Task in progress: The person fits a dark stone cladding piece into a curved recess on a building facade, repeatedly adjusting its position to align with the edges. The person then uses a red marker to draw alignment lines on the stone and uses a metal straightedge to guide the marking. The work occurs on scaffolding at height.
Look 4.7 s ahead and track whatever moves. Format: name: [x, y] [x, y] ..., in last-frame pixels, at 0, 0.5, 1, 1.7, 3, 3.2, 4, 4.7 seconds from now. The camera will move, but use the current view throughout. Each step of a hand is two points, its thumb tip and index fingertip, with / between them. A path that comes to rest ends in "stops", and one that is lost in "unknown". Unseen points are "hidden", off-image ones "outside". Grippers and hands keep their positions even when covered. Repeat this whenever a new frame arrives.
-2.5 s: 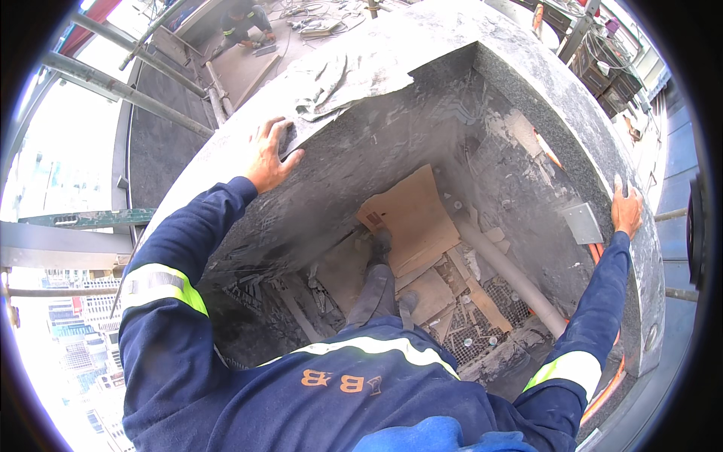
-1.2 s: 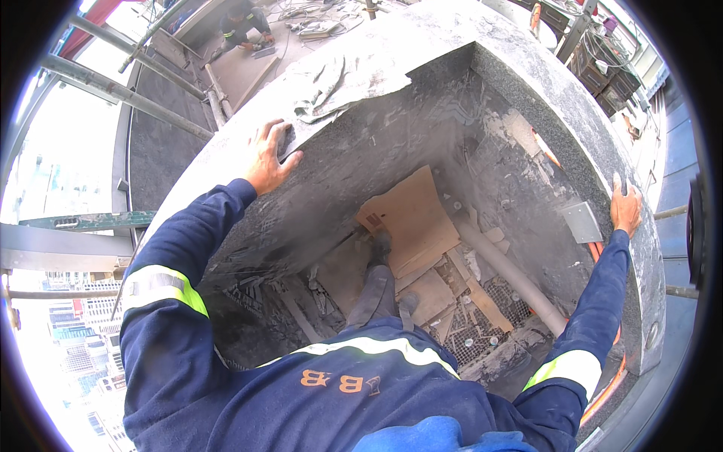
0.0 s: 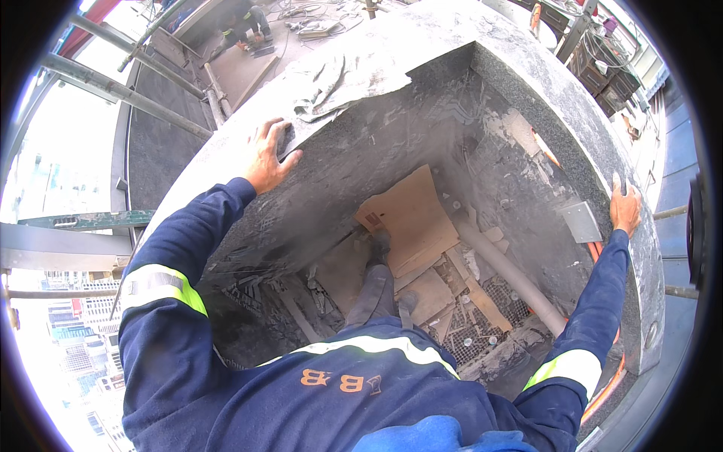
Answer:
left hand: [296, 153]/[286, 124] [297, 153]/[285, 124] [296, 153]/[286, 123] [296, 155]/[285, 123] [323, 156]/[311, 128] [313, 169]/[299, 142] [238, 188]/[215, 184] [232, 191]/[214, 189]

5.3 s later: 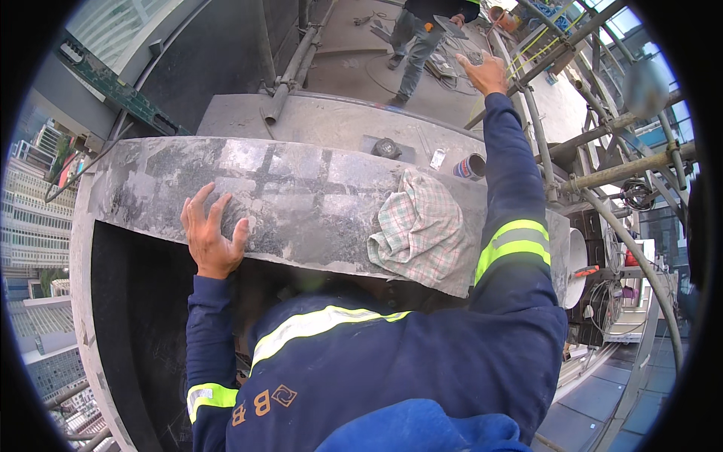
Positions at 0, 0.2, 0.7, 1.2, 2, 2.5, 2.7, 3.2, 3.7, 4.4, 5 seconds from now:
dark grey stone cladding piece: [450, 26] [450, 26] [458, 24] [302, 140] [129, 422] outside outside outside outside stops
left hand: [246, 219]/[227, 196] [247, 219]/[227, 196] [249, 223]/[230, 200] [272, 194]/[254, 170] outside outside outside outside outside outside outside
right hand: [458, 57]/[487, 53] [461, 48]/[488, 42] [468, 45]/[481, 36] [412, 24]/[417, 18] [147, 427]/[113, 405] outside outside outside outside outside outside

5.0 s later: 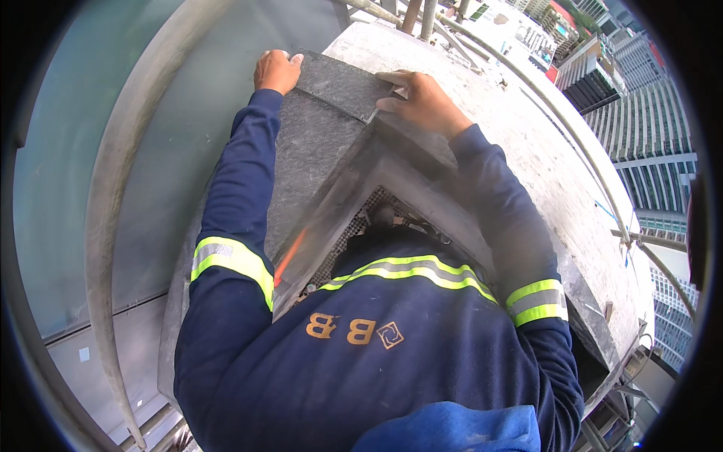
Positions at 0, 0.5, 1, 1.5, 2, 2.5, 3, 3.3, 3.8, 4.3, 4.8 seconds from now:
left hand: [299, 56]/[283, 59] [314, 53]/[288, 60] [312, 58]/[280, 59] [326, 56]/[294, 48] [327, 119]/[344, 58] [327, 117]/[347, 61] [324, 116]/[348, 62] [320, 110]/[349, 61] [320, 111]/[346, 62] [362, 78]/[358, 78] [335, 86]/[329, 70]
right hand: [378, 103]/[378, 75] [377, 105]/[379, 79] [377, 105]/[381, 78] [396, 94]/[385, 79] [392, 96]/[379, 78] [393, 90]/[376, 78] [390, 82]/[377, 73] [388, 83]/[375, 74] [389, 84]/[375, 75] [444, 143]/[449, 109] [490, 190]/[490, 152]

